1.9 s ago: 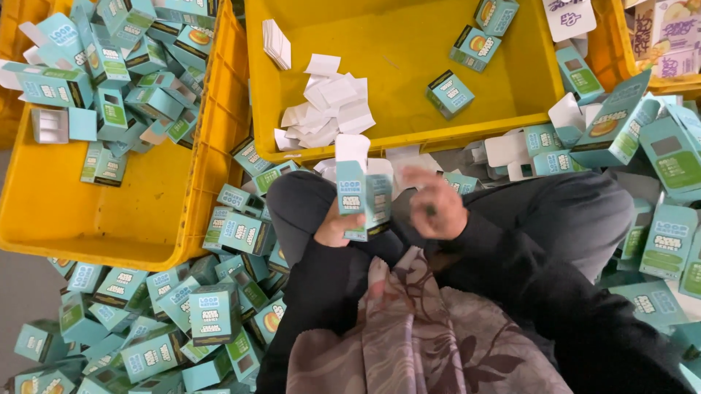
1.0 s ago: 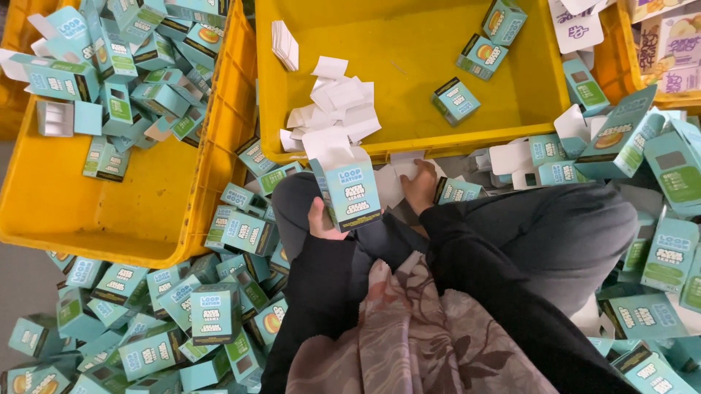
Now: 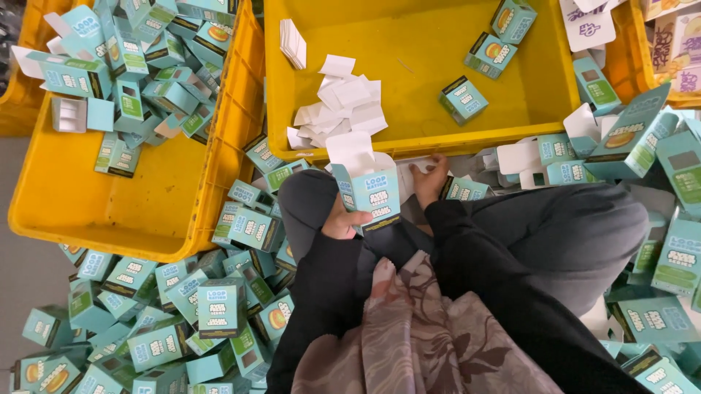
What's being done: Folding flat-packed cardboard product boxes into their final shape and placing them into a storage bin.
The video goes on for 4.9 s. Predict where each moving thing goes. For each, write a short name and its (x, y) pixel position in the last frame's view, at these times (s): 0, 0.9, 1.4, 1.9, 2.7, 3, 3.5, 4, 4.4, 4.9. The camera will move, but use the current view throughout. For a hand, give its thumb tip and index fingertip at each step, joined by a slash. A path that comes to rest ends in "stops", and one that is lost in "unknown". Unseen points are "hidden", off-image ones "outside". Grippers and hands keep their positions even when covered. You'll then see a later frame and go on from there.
small teal product box: (369, 194) (397, 166) (398, 170) (399, 170) (391, 166) (395, 169) (394, 178) (397, 181) (398, 179) (404, 177)
white cardboard insert: (417, 166) (464, 163) (471, 156) (473, 167) (526, 194) (530, 191) (422, 178) (416, 184) (404, 184) hidden
left hand: (372, 222)/(366, 176) (401, 190)/(376, 152) (401, 191)/(370, 154) (400, 193)/(373, 155) (393, 191)/(369, 158) (395, 194)/(375, 160) (400, 195)/(381, 158) (397, 194)/(391, 164) stops
right hand: (411, 163)/(433, 154) (478, 157)/(479, 136) (475, 160)/(494, 142) (474, 161)/(494, 141) (539, 217)/(520, 196) (547, 220)/(519, 192) (435, 191)/(418, 163) (424, 191)/(410, 165) (418, 171)/(407, 167) (410, 182)/(400, 184)

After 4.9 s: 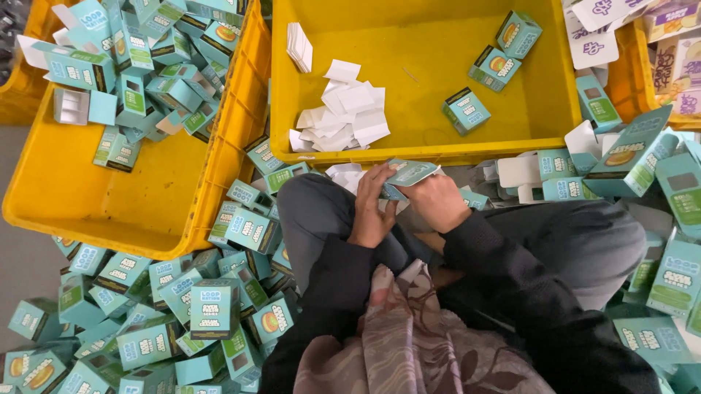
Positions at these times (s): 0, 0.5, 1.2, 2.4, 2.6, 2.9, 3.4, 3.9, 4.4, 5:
small teal product box: (404, 180) (406, 180) (405, 179) (417, 204) (412, 197) (416, 198) (415, 202) (407, 201) stops
left hand: (398, 194)/(394, 170) (400, 195)/(397, 169) (417, 201)/(397, 157) (422, 207)/(395, 163) (442, 221)/(386, 157) (429, 226)/(395, 158) (429, 229)/(406, 166) (421, 225)/(400, 169) (422, 223)/(392, 167) (423, 223)/(389, 165)
right hand: (411, 186)/(400, 187) (408, 184)/(413, 203) (414, 207)/(406, 192) (429, 182)/(436, 165) (425, 171)/(426, 167) (437, 166)/(437, 151) (440, 161)/(430, 153) (421, 194)/(423, 187) (415, 191)/(420, 177) (416, 180)/(411, 167)

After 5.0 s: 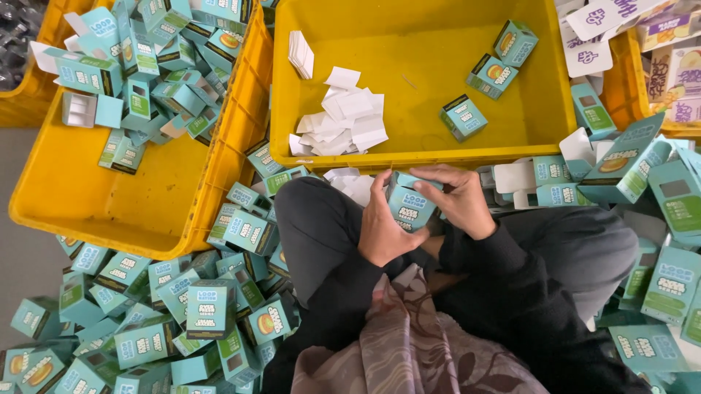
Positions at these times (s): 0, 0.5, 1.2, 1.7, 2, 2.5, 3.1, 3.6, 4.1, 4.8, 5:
small teal product box: (412, 201) (407, 199) (407, 201) (411, 204) (412, 205) (420, 212) (419, 209) (412, 211) (416, 211) (473, 132) (511, 94)
left hand: (424, 227)/(390, 170) (423, 222)/(381, 162) (420, 226)/(394, 162) (424, 228)/(389, 162) (423, 232)/(389, 161) (425, 240)/(403, 163) (428, 234)/(400, 163) (426, 233)/(404, 170) (432, 233)/(411, 183) (434, 228)/(387, 182) (427, 221)/(409, 189)
right hand: (417, 185)/(413, 172) (420, 192)/(408, 170) (440, 191)/(427, 176) (437, 188)/(429, 175) (434, 197)/(426, 180) (443, 206)/(430, 185) (439, 202)/(428, 182) (432, 206)/(421, 192) (431, 212)/(438, 199) (486, 142)/(485, 146) (493, 103)/(496, 109)

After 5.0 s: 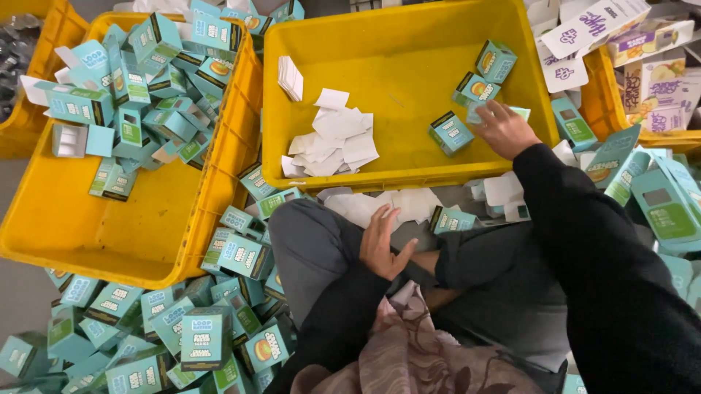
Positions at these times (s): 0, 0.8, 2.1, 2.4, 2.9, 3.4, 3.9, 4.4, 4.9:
small teal product box: (495, 114) (495, 140) stops
small teal product box: (452, 221) (440, 221) (387, 224) (324, 192) (354, 206) (365, 187) (392, 176) (398, 172) (398, 172)
white cardboard insert: (415, 204) (415, 204) (415, 204) (415, 204) (403, 214) (404, 205) (425, 172) (421, 170) (414, 175)
left hand: (418, 240)/(399, 209) (415, 239)/(407, 220) (414, 224)/(382, 198) (356, 195)/(325, 179) (383, 207)/(355, 181) (393, 191)/(370, 166) (403, 181)/(391, 154) (396, 182)/(389, 158) (396, 184)/(390, 159)
right hand: (478, 121)/(482, 127) (447, 215)/(449, 213) (419, 194)/(392, 205) (423, 206)/(425, 190) (415, 223)/(411, 198) (410, 218)/(416, 197) (439, 161)/(435, 154) (413, 186)/(412, 162) (413, 174)/(412, 179)

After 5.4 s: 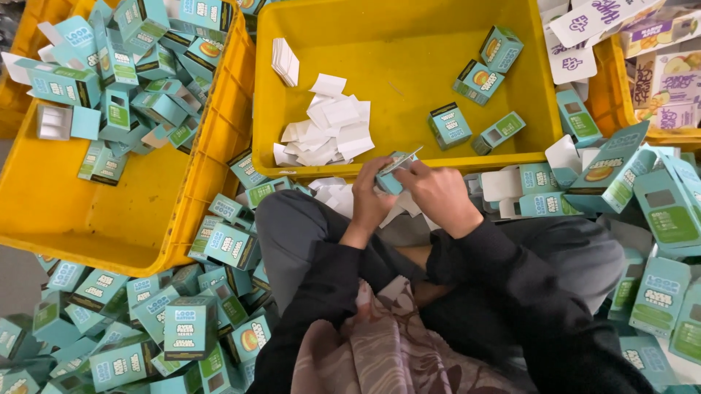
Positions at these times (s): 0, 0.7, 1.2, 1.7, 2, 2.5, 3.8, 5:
small teal product box: (396, 174) (395, 173) (393, 174) (394, 176) (395, 173) (412, 190) stops
left hand: (400, 181)/(391, 157) (405, 183)/(388, 157) (407, 185)/(390, 157) (399, 180)/(386, 155) (414, 194)/(394, 164) (420, 199)/(398, 160) (423, 215)/(383, 157) (423, 221)/(383, 156)
right hand: (412, 170)/(401, 173) (404, 177)/(396, 173) (414, 172)/(398, 170) (397, 175)/(398, 186) (424, 179)/(435, 145) (427, 185)/(428, 162) (421, 173)/(417, 163) (416, 194)/(408, 168)

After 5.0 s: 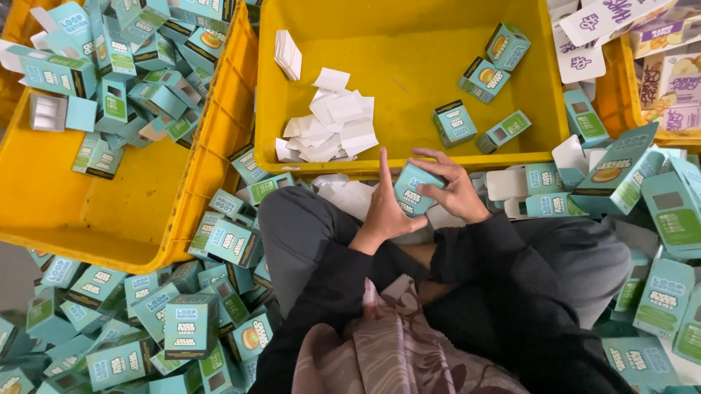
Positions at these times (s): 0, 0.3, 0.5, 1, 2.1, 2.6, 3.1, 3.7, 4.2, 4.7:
small teal product box: (416, 189) (416, 191) (414, 191) (418, 192) (412, 184) (407, 182) (469, 105) (502, 107) stops
large teal product box: (617, 175) (617, 175) (617, 175) (617, 175) (617, 175) (617, 175) (617, 175) (617, 175) (620, 165) (643, 176)
left hand: (424, 217)/(384, 151) (424, 217)/(383, 152) (425, 216)/(382, 152) (425, 218)/(385, 152) (432, 207)/(398, 154) (425, 203)/(393, 155) (422, 187)/(364, 151) (401, 174)/(366, 148) (398, 173)/(380, 151) (400, 173)/(388, 153)
right hand: (416, 190)/(409, 163) (415, 191)/(404, 166) (413, 190)/(402, 165) (412, 191)/(406, 165) (413, 179)/(429, 157) (417, 176)/(421, 164) (487, 96)/(488, 104) (611, 166)/(686, 165) (612, 172)/(660, 181) (618, 187)/(691, 191)

